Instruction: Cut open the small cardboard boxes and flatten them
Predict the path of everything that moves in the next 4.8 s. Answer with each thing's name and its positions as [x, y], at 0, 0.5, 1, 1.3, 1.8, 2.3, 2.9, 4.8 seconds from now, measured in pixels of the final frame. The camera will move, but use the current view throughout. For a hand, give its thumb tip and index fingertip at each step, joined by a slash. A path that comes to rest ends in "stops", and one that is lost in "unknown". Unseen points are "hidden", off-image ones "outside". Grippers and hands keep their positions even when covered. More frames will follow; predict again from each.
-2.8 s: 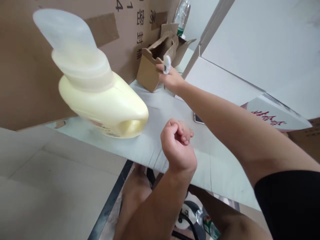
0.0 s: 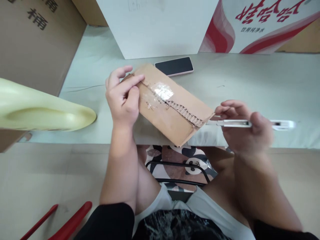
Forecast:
white utility knife: [253, 124] [221, 119] [290, 154] [295, 143] [305, 149] [297, 148] [289, 150] hidden
small taped cardboard box: [169, 107] [162, 93] [210, 77] [205, 102] [208, 106] [220, 123] stops
left hand: [137, 82]/[141, 79] [114, 74]/[125, 71] [166, 87]/[172, 113] [177, 111]/[173, 119] [190, 106]/[202, 94] [205, 125]/[217, 108] [203, 125]/[214, 114] [204, 125]/[214, 114]
right hand: [247, 115]/[221, 108] [224, 108]/[199, 109] [299, 155]/[260, 104] [304, 145]/[239, 124] outside/[242, 126] [240, 121]/[240, 118] [230, 122]/[227, 117] unknown

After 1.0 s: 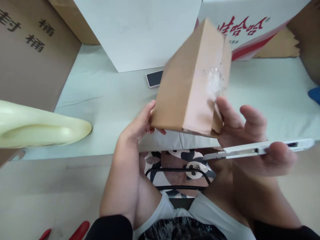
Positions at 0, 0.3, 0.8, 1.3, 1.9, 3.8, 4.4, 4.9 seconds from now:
white utility knife: [260, 149] [264, 139] [269, 143] [271, 143] [267, 145] hidden [271, 148] [274, 176]
small taped cardboard box: [193, 87] [193, 108] [193, 112] [207, 126] [206, 126] [206, 125] [206, 125] [205, 122]
left hand: [157, 96]/[166, 119] [170, 118]/[167, 125] [179, 112]/[190, 100] [194, 129]/[204, 113] [192, 128]/[202, 118] [193, 129]/[202, 118] [192, 128]/[202, 117] [190, 127]/[202, 118]
right hand: [269, 149]/[232, 108] [272, 140]/[220, 126] [287, 144]/[222, 127] [224, 123]/[224, 120] [217, 124]/[214, 120] unknown

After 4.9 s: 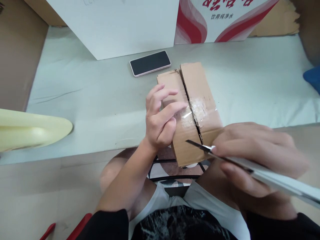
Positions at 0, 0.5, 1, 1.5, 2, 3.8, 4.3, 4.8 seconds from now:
white utility knife: [260, 173] [239, 149] [249, 134] [258, 133] [257, 132] [241, 132] [250, 118] [221, 123]
small taped cardboard box: [190, 113] [183, 109] [180, 104] [181, 99] [182, 98] [177, 104] [171, 98] [165, 93]
left hand: [173, 120]/[188, 109] [162, 114]/[174, 108] [162, 112]/[178, 104] [167, 115]/[173, 106] [170, 114]/[177, 110] unknown
right hand: [216, 161]/[212, 162] [197, 156]/[211, 144] [204, 134]/[217, 125] [227, 124]/[236, 111] [224, 121]/[230, 115] [204, 134]/[212, 121] [216, 108]/[225, 98] [195, 119]/[208, 104]

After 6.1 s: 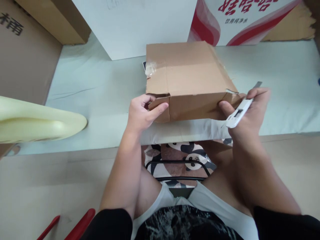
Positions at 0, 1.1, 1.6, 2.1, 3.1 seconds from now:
white utility knife: [242, 110] [256, 115] [222, 111] [229, 108] [245, 108]
small taped cardboard box: [187, 81] [173, 100] [164, 97] [160, 85] [165, 62]
right hand: [216, 104]/[242, 99] [224, 112]/[246, 102] [204, 111]/[221, 102] [211, 105]/[227, 97] [226, 97]/[217, 98]

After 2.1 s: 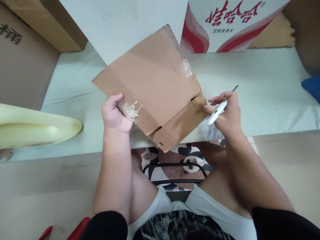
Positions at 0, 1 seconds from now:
white utility knife: [219, 111] [233, 110]
small taped cardboard box: [153, 90] [156, 69]
left hand: [122, 92]/[123, 93] [118, 88]/[118, 87]
right hand: [202, 108]/[217, 100] [214, 100]/[208, 101]

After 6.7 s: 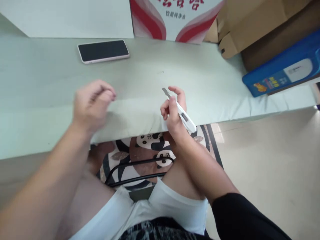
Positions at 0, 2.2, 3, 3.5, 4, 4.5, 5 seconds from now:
white utility knife: [181, 112] [244, 32] hidden outside [177, 108] [172, 113] [156, 111]
small taped cardboard box: [253, 25] [215, 37] [219, 41] stops
small cardboard box with notched flaps: hidden hidden hidden hidden [65, 104] [34, 65] [61, 76]
left hand: [118, 90]/[119, 97] [128, 109]/[131, 109] [27, 95]/[35, 104] outside unknown
right hand: [169, 94]/[166, 90] [215, 31]/[216, 36] outside outside [145, 108]/[130, 120] [147, 119]/[125, 107] [161, 106]/[132, 102]

